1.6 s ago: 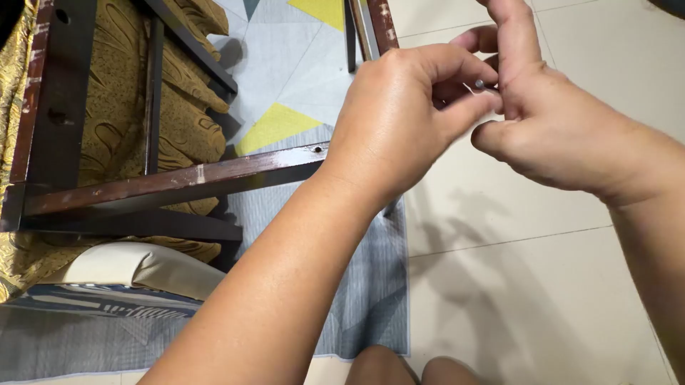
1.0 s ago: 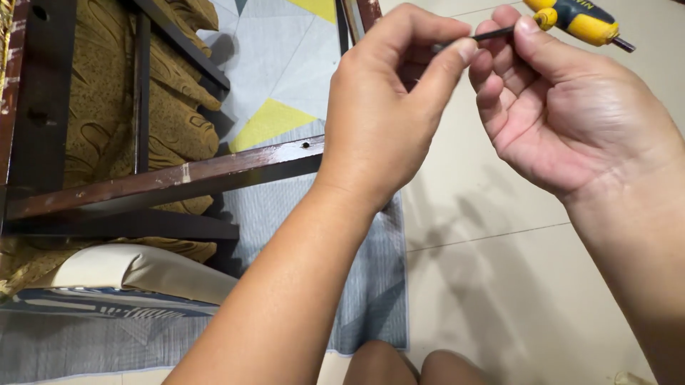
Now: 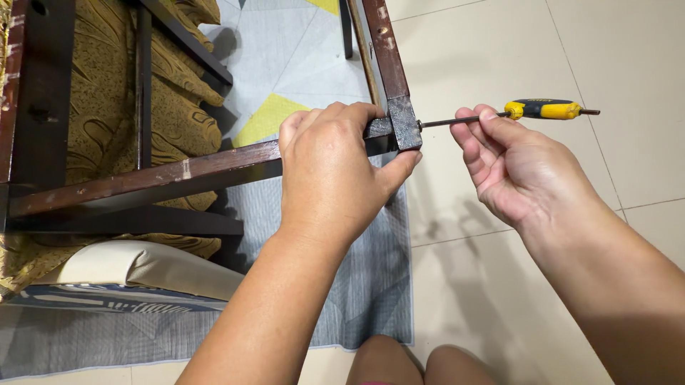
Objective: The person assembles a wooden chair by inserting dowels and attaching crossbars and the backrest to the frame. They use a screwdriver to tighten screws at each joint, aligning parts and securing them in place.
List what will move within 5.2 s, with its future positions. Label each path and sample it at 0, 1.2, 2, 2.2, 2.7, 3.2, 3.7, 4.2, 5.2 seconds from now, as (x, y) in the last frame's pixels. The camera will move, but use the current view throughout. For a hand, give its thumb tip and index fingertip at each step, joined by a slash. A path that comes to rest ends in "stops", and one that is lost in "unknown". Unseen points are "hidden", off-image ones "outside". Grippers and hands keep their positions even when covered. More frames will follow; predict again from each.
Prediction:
yellow and black T-handle hex key: (515, 110) (531, 90) (537, 85) (539, 99) (527, 86) (533, 88) (529, 111) (520, 112) (530, 119)
dark wooden chair frame: (187, 176) (182, 174) (187, 172) (190, 174) (188, 169) (187, 170) (187, 174) (173, 178) (185, 182)
left hand: (411, 156)/(379, 121) (405, 156)/(373, 120) (368, 154)/(363, 132) (367, 154)/(362, 137) (365, 150)/(364, 134) (366, 148)/(363, 135) (432, 151)/(445, 107) (432, 143)/(424, 140) (402, 182)/(372, 136)
right hand: (492, 113)/(479, 115) (481, 92)/(475, 97) (490, 100)/(481, 93) (478, 93)/(475, 100) (495, 93)/(483, 90) (503, 103)/(488, 95) (484, 110)/(473, 116) (535, 143)/(558, 105) (581, 123)/(559, 115)

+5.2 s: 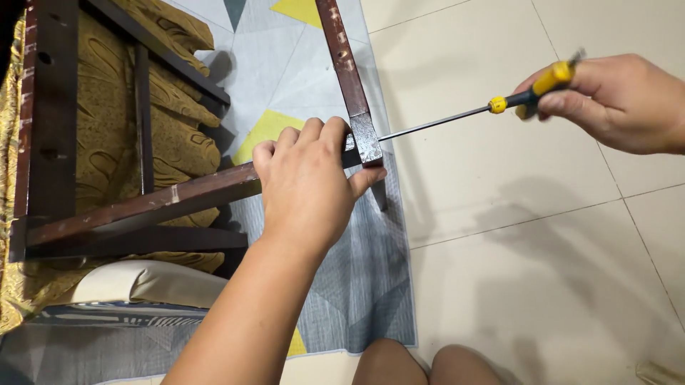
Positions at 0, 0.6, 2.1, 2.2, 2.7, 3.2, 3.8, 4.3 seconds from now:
yellow and black T-handle hex key: (498, 105) (485, 99) (481, 110) (482, 101) (481, 98) (532, 56) (442, 144) (245, 205)
dark wooden chair frame: (177, 200) (178, 199) (176, 197) (175, 195) (177, 195) (167, 202) (238, 208) (238, 208)
left hand: (377, 178)/(343, 139) (369, 177)/(340, 138) (347, 161)/(338, 138) (347, 160)/(338, 137) (350, 159)/(339, 131) (341, 173)/(335, 133) (297, 236)/(273, 162) (264, 244)/(252, 214)
right hand: (544, 102)/(524, 98) (505, 70)/(535, 130) (498, 59)/(509, 110) (493, 52)/(514, 103) (497, 70)/(515, 102) (554, 21)/(547, 53) (462, 103)/(454, 134) (299, 154)/(292, 163)

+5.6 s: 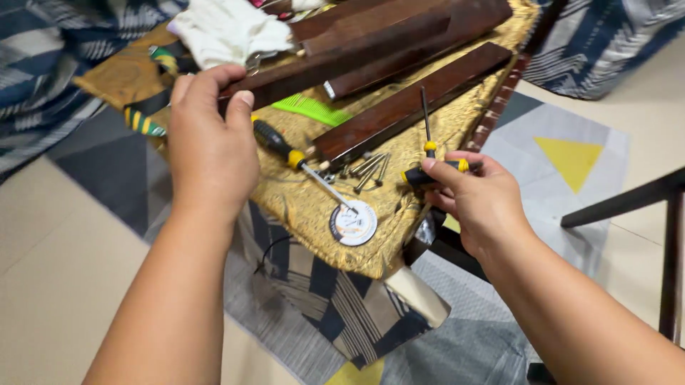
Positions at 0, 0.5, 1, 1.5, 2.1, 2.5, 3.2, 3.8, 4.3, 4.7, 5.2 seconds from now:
yellow and black T-handle hex key: (430, 150) (420, 170) stops
dark wooden chair frame: (557, 219) (557, 219) (557, 219) (557, 219) (557, 219) (557, 219) (557, 219) (557, 219) (520, 324) (580, 325) (563, 328)
narrow wooden crossbar: (342, 61) (414, 75) outside (673, 216) (656, 204) (656, 202) (630, 184) (594, 167) (582, 169) (584, 161) (567, 160)
left hand: (245, 94)/(238, 74) (271, 155)/(281, 134) (508, 171)/(498, 145) (578, 165)/(570, 166) (570, 156)/(570, 159) (574, 158)/(573, 159) (565, 148)/(556, 156) outside/(680, 219) outside/(676, 214) outside/(672, 214) outside/(667, 213)
right hand: (427, 158)/(443, 152) (569, 115)/(509, 115) outside outside outside outside outside outside outside outside outside

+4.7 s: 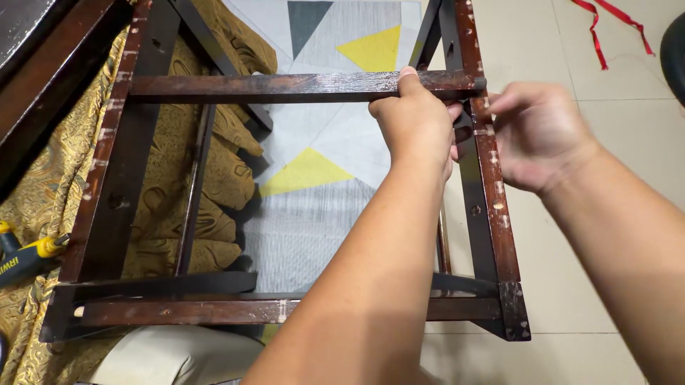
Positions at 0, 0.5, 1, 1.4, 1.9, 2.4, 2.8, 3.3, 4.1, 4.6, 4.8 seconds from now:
dark wooden chair frame: (278, 311) (284, 314) (285, 314) (280, 316) (280, 317) (282, 309) (270, 323) (346, 295) (321, 290) (313, 289) (313, 289)
left hand: (404, 66)/(401, 96) (397, 71)/(401, 96) (406, 58)/(413, 96) (402, 61)/(410, 97) (397, 75)/(401, 100) (399, 74)/(398, 101) (411, 72)/(423, 94) (126, 266)/(87, 258) (145, 287)/(168, 273) (141, 281)/(166, 268) (141, 284)/(169, 273)
right hand: (490, 92)/(460, 94) (511, 51)/(467, 92) (494, 69)/(457, 101) (498, 73)/(459, 102) (499, 71)/(456, 101) (497, 69)/(456, 104) (495, 68)/(454, 96) (483, 123)/(483, 122) (480, 126)/(483, 129) (479, 123)/(480, 126) (482, 128)/(484, 129)

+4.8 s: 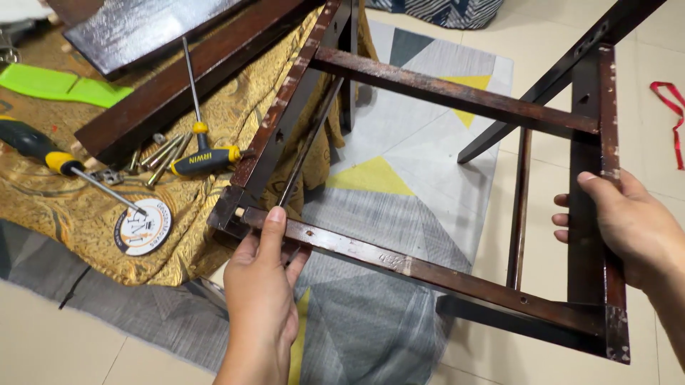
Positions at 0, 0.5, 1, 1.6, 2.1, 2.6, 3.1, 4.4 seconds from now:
dark wooden chair frame: (410, 267) (417, 268) (417, 286) (386, 303) (359, 310) (336, 309) (339, 306) (401, 211)
wide wooden rail with dowels: (198, 72) (198, 72) (198, 72) (198, 72) (198, 72) (198, 72) (214, 48) outside
left hand: (274, 216)/(283, 217) (281, 212)/(218, 198) (350, 192)/(285, 132) (323, 187)/(268, 113) (339, 149)/(317, 94) (241, 83)/(228, 38) (232, 82)/(211, 30) outside/(276, 13)
right hand: (584, 178)/(579, 180) (568, 197)/(579, 180) (595, 185)/(619, 172) (594, 143)/(605, 127) (588, 155)/(605, 156) (610, 136)/(616, 147) (636, 113)/(636, 133) (516, 103)/(545, 37)

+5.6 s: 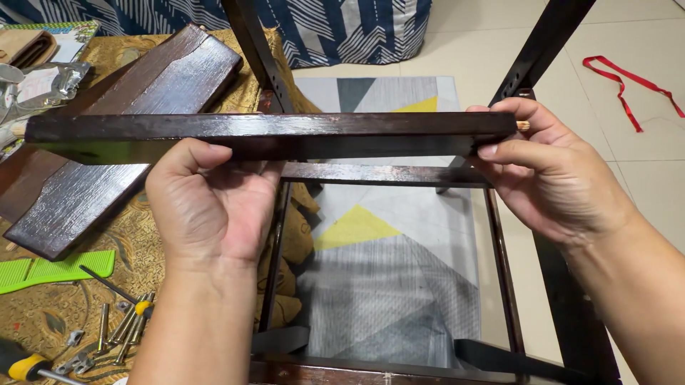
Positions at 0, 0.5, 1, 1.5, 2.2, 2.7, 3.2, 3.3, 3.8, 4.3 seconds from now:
dark wooden chair frame: (380, 376) (380, 376) (380, 376) (380, 376) (380, 376) (380, 376) (380, 376) (380, 376) (380, 376) (397, 238)
wide wooden rail with dowels: (273, 137) (339, 115) (519, 121) (488, 81) (435, 81) (440, 78) (434, 81) (432, 84) (420, 82) (422, 88)
left hand: (221, 147)/(225, 116) (260, 119)/(274, 107) (370, 116)/(372, 126) (362, 101)/(367, 111) (368, 90)/(380, 97) (389, 78)/(388, 90) (388, 67)/(391, 88) (388, 71)/(394, 85) (387, 66)/(388, 79) (383, 73)/(387, 86)
right hand: (490, 148)/(497, 112) (542, 131)/(540, 98) outside/(667, 115) (642, 82)/(620, 88) (582, 81)/(582, 59) (566, 85)/(564, 60) (562, 88)/(557, 59) (563, 90)/(555, 57) (534, 125)/(531, 96) (516, 153)/(538, 88)

